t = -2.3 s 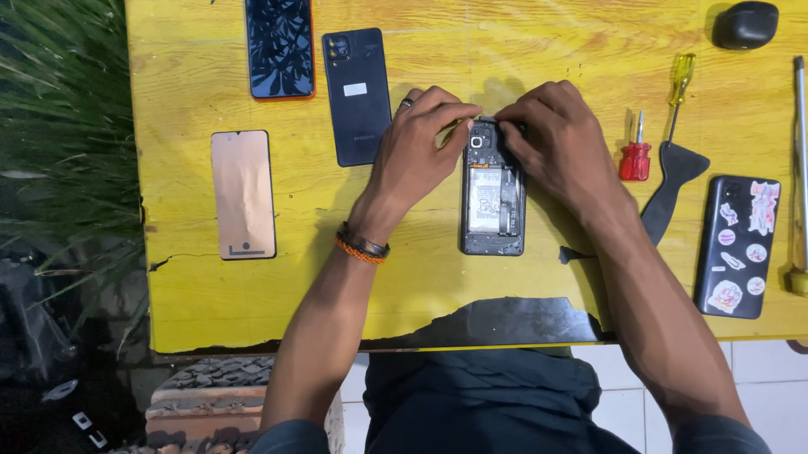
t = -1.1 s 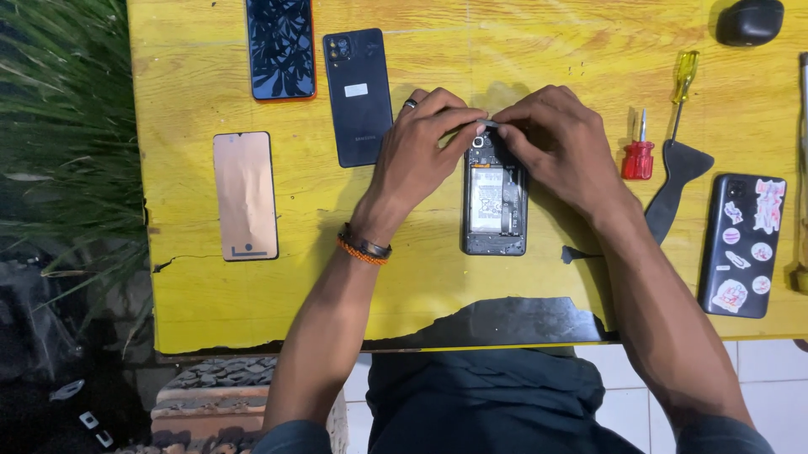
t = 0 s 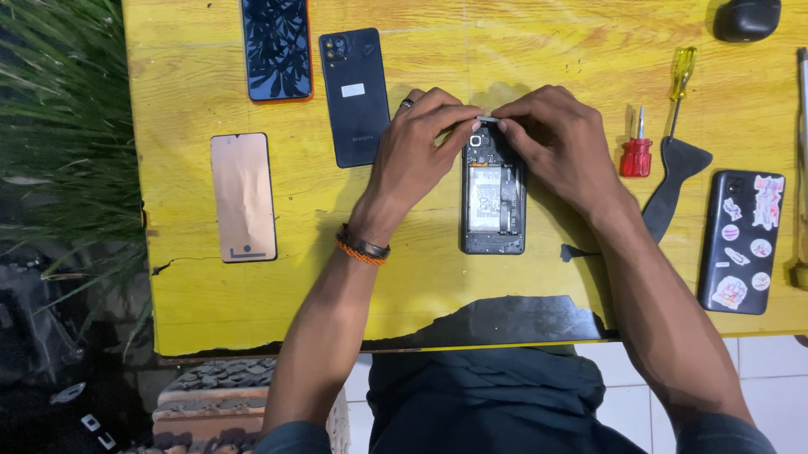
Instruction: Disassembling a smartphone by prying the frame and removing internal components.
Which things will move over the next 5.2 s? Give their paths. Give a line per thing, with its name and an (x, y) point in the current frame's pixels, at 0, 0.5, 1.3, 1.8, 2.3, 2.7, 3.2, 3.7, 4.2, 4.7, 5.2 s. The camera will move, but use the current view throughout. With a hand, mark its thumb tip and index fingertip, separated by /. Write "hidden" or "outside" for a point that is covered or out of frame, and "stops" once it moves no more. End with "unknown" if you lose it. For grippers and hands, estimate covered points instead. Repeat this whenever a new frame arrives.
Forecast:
small gray metal bar: (490, 119) (488, 120) (488, 127) (490, 123) (491, 121) (494, 112) (485, 119) (481, 124) (488, 120) (497, 112) (479, 140)
left hand: (476, 123)/(482, 110) (466, 116)/(474, 100) stops
right hand: (500, 124)/(498, 112) (501, 128)/(505, 112) (501, 135)/(503, 119) (503, 136)/(507, 122) (507, 127)/(507, 122) (510, 119)/(508, 113) (501, 124)/(499, 121) (496, 132)/(496, 131) (504, 123)/(506, 122) (511, 116)/(512, 113) (492, 146)/(493, 141)

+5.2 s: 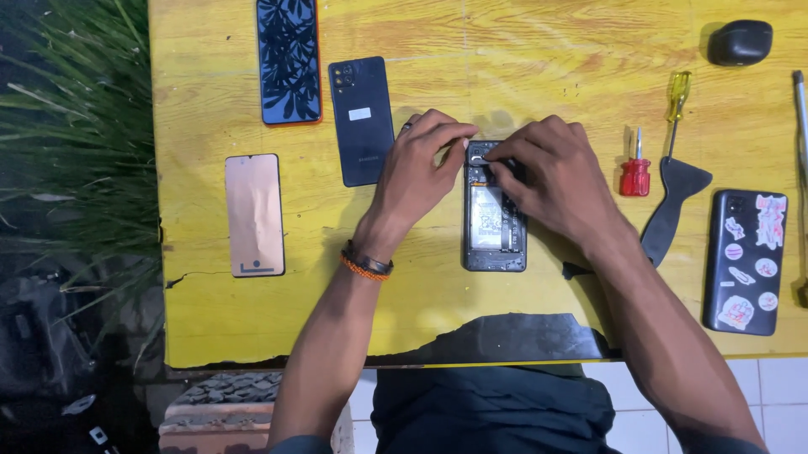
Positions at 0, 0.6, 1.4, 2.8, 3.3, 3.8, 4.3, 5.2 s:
small gray metal bar: (480, 161) (473, 174) (475, 167) (474, 166) (472, 172) (469, 174) (467, 180) (474, 170)
right hand: (492, 167)/(493, 162) (485, 175)/(487, 173) (489, 172)/(490, 167) (485, 167)/(485, 164) (485, 174)/(486, 171) (480, 178)/(482, 173) (478, 183)/(481, 179) (488, 172)/(490, 168)

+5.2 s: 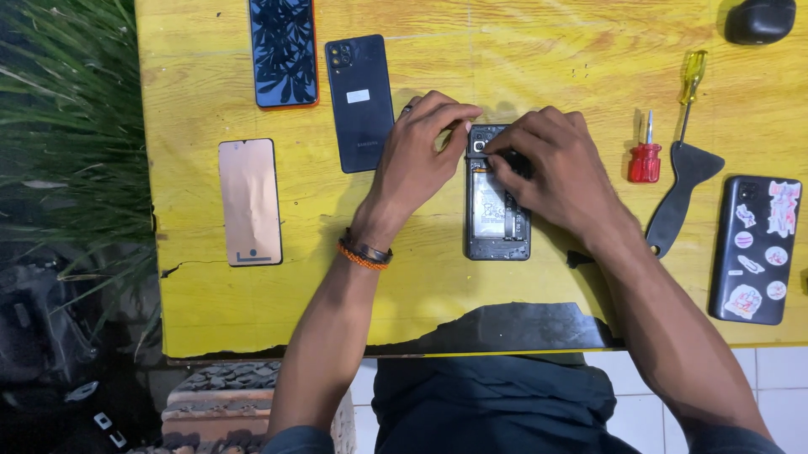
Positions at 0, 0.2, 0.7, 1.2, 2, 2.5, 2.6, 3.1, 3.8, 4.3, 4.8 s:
opened black smartphone with exposed battery: (497, 193) (498, 193) (498, 193) (498, 193) (498, 192) (498, 190) (498, 191) (497, 192) (533, 192) (541, 177) (548, 164)
small gray metal bar: (477, 155) (479, 149) (476, 163) (475, 150) (530, 102) (553, 99) stops
left hand: (462, 122)/(481, 111) (463, 122)/(480, 112) (463, 123)/(482, 112) (462, 123)/(481, 112) (463, 125)/(477, 114) (462, 128)/(479, 114) (462, 129)/(479, 114) (466, 179)/(485, 135) (516, 188)/(511, 98) (493, 154)/(505, 140) (485, 145)/(507, 129)
right hand: (491, 157)/(494, 153) (493, 150)/(494, 147) (489, 164)/(492, 159) (490, 151)/(492, 148) (541, 112)/(544, 102) (719, 77)/(714, 85) (696, 134)/(684, 136) (539, 221)/(556, 187) (533, 214)/(544, 179) (528, 217)/(528, 176) (593, 176)/(609, 133)

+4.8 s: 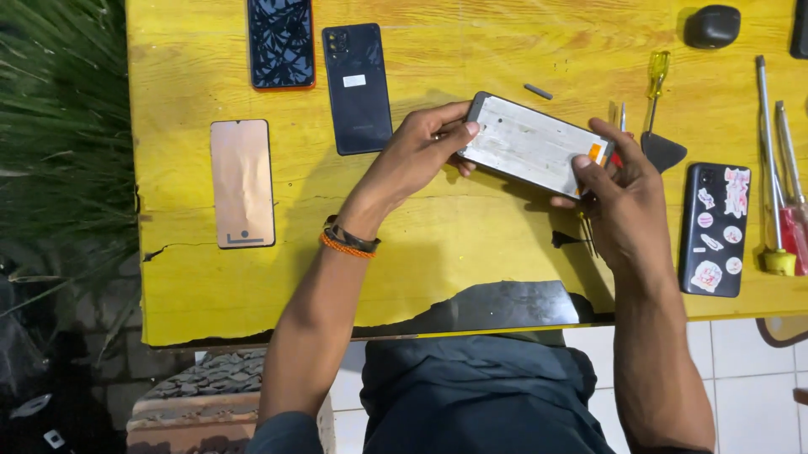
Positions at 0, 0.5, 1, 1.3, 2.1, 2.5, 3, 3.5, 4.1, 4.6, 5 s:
opened black smartphone with exposed battery: (535, 148) (549, 154) (563, 147) (567, 141) (523, 171) (533, 169) (500, 189) (489, 184) (492, 187) stops
black plastic pry spatula: (660, 158) (660, 158) (660, 158) (660, 158) (660, 158) (660, 158) (660, 158) (660, 158) (660, 158) (660, 158) (669, 172)
left hand: (480, 126)/(499, 114) (451, 98)/(457, 55) (433, 91)/(462, 53) (420, 88)/(457, 49) (409, 92)/(446, 54) (515, 131)/(508, 91) (478, 138)/(505, 105) (464, 131)/(492, 97) (470, 138)/(502, 101) (491, 153)/(513, 123) (483, 136)/(504, 115)
right hand: (576, 159)/(589, 121) (594, 178)/(606, 143) (599, 177)/(611, 145) (604, 177)/(616, 149) (552, 214)/(576, 200) (547, 216)/(589, 211) (478, 247)/(487, 228) (478, 252)/(488, 227) (511, 219)/(530, 183) (509, 217)/(521, 191) (648, 203)/(667, 186)

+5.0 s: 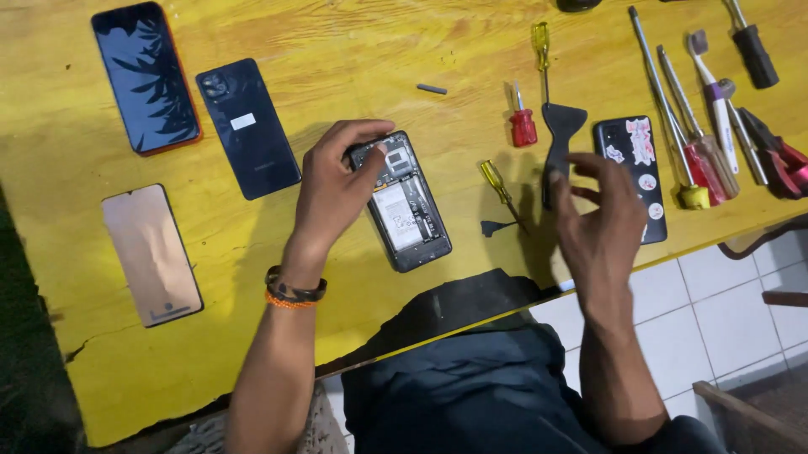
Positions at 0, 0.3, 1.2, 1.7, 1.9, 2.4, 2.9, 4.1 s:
opened black smartphone with exposed battery: (400, 202) (407, 199) (401, 174) (411, 153) (402, 154) (405, 157) (414, 162) (396, 161)
black plastic pry spatula: (559, 145) (559, 141) (504, 214) (500, 212) (481, 227) (489, 242) (509, 212) (500, 216)
left hand: (380, 150)/(393, 125) (390, 152)/(388, 115) (393, 140)/(404, 123) (430, 173)/(398, 121) (445, 169)/(373, 117) (404, 143)/(399, 129) (439, 174)/(423, 124) (407, 162)/(412, 130)
right hand: (555, 176)/(567, 156) (552, 170)/(588, 128) (483, 214)/(481, 210) (457, 217)/(457, 208) (443, 233)/(452, 229) (479, 245)/(455, 252) (460, 220)/(464, 218) (479, 225)/(455, 205)

